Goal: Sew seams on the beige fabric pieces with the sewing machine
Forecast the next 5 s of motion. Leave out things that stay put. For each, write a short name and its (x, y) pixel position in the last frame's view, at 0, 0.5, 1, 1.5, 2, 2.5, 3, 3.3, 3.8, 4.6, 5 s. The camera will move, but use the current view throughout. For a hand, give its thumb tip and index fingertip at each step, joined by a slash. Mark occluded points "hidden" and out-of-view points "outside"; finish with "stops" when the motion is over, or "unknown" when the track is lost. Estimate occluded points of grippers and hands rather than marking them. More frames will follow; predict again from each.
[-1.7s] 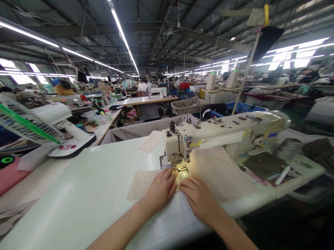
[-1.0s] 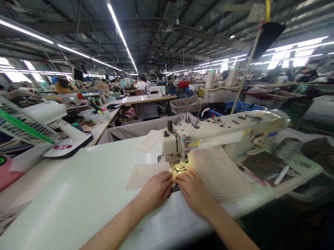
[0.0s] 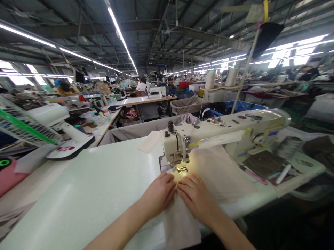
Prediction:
beige fabric piece: (179, 210) (180, 208) (173, 197) (163, 167) (154, 142) stops
beige fabric piece: (218, 172) (218, 172) (218, 172) (209, 173) (208, 173) (178, 205) (168, 195) (163, 197) (164, 196) (160, 202) (161, 201)
left hand: (175, 187)/(176, 188) (174, 188)/(176, 190) (171, 177)/(173, 179) unknown
right hand: (180, 190)/(176, 190) (181, 192)/(176, 191) (178, 183)/(174, 183) (198, 187)/(194, 185) (209, 181)/(201, 179) (185, 230)/(176, 221) (187, 188)/(189, 176) (185, 193)/(183, 195) (184, 191)/(180, 194) (184, 193)/(183, 199) (185, 192)/(183, 197)

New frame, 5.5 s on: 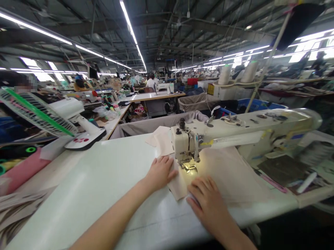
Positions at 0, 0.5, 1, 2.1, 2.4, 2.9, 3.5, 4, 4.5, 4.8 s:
beige fabric piece: (177, 178) (179, 172) (179, 172) (171, 154) (170, 153) (165, 188) (161, 179) (160, 168) (159, 168) (157, 176)
left hand: (174, 171)/(173, 164) (177, 166)/(180, 158) (177, 165)/(179, 158) (179, 174)/(184, 173) (177, 175)/(183, 169) (183, 197)/(188, 192) (181, 187)/(183, 184) (179, 174)/(181, 171) (177, 172)/(181, 169) (165, 167)/(171, 168)
right hand: (190, 195)/(187, 191) (188, 194)/(185, 188) (187, 192)/(185, 188) (184, 183)/(181, 175) (186, 189)/(183, 181) (191, 193)/(187, 192) (187, 185)/(184, 184) (184, 181)/(181, 178) (186, 188)/(181, 183) (192, 186)/(186, 182)

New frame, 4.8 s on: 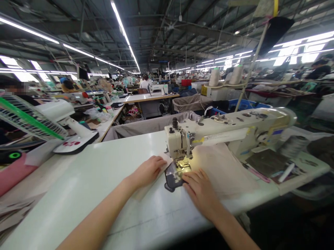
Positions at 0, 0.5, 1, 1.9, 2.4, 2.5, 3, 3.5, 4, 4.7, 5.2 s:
beige fabric piece: (152, 176) (164, 190) (164, 191) (165, 191) (165, 191) (165, 191) (164, 192) (161, 194) (158, 193) (165, 193) (166, 195)
left hand: (160, 167)/(166, 168) (147, 179)/(144, 182) (149, 181)/(152, 174) (156, 188)/(154, 172) (160, 199)/(154, 172) (160, 201)/(154, 171) (150, 184)/(150, 169) (156, 195)/(164, 185) (161, 204)/(172, 192) (151, 193)/(151, 176) (153, 197)/(152, 178)
right hand: (187, 183)/(181, 180) (198, 198)/(184, 198) (189, 181)/(185, 173) (184, 196)/(179, 172) (185, 197)/(178, 170) (186, 195)/(177, 173) (197, 205)/(182, 206) (197, 204)/(183, 206) (199, 201)/(183, 200) (179, 186)/(176, 174) (183, 201)/(178, 175)

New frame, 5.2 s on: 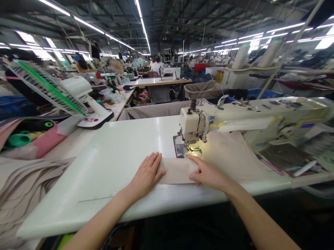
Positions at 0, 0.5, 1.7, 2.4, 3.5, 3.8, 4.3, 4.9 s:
beige fabric piece: (175, 171) (175, 171) (174, 170) (175, 171) (168, 160) stops
left hand: (164, 171)/(162, 155) (162, 173)/(160, 155) (163, 175)/(160, 154) (163, 175)/(160, 154) (189, 165)/(192, 156) (188, 163)/(191, 155) (187, 163)/(190, 154) (188, 173)/(195, 168)
right hand: (191, 177)/(187, 156) (194, 179)/(189, 156) (196, 182)/(190, 155) (203, 181)/(192, 176) (197, 168)/(188, 166) (196, 167)/(187, 164) (197, 166)/(187, 163) (198, 170)/(187, 165)

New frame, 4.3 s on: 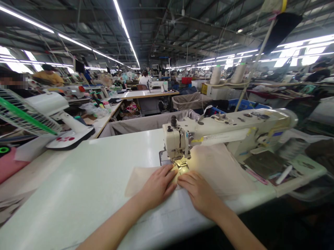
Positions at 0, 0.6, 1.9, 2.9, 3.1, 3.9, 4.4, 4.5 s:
beige fabric piece: (152, 181) (152, 181) (152, 164) stops
left hand: (175, 183)/(179, 172) (175, 196)/(184, 190) (171, 173)/(177, 167) (169, 173)/(175, 166) (168, 172)/(172, 165) stops
right hand: (186, 186)/(175, 184) (187, 190)/(175, 187) (183, 179)/(176, 176) stops

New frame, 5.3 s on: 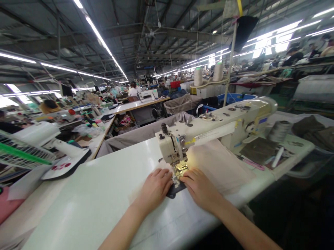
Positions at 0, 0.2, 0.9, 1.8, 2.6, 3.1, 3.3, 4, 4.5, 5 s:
beige fabric piece: (154, 186) (182, 211) (179, 200) (179, 204) (179, 211) (178, 206) (178, 207) (171, 210) (156, 176) hidden
left hand: (172, 182)/(175, 177) (176, 195)/(181, 190) (175, 192)/(179, 183) (175, 200)/(179, 186) (166, 181)/(162, 181) (160, 174)/(160, 168) (155, 166)/(160, 166) (164, 206)/(164, 185) (161, 197)/(165, 183) (159, 172)/(159, 177)
right hand: (186, 184)/(179, 182) (187, 190)/(180, 190) (183, 185)/(178, 186) (188, 194)/(182, 194) (192, 193)/(184, 189) (183, 189)/(180, 174) (182, 188)/(180, 173) (188, 179)/(183, 173) (213, 187)/(208, 186) (215, 179)/(211, 183)

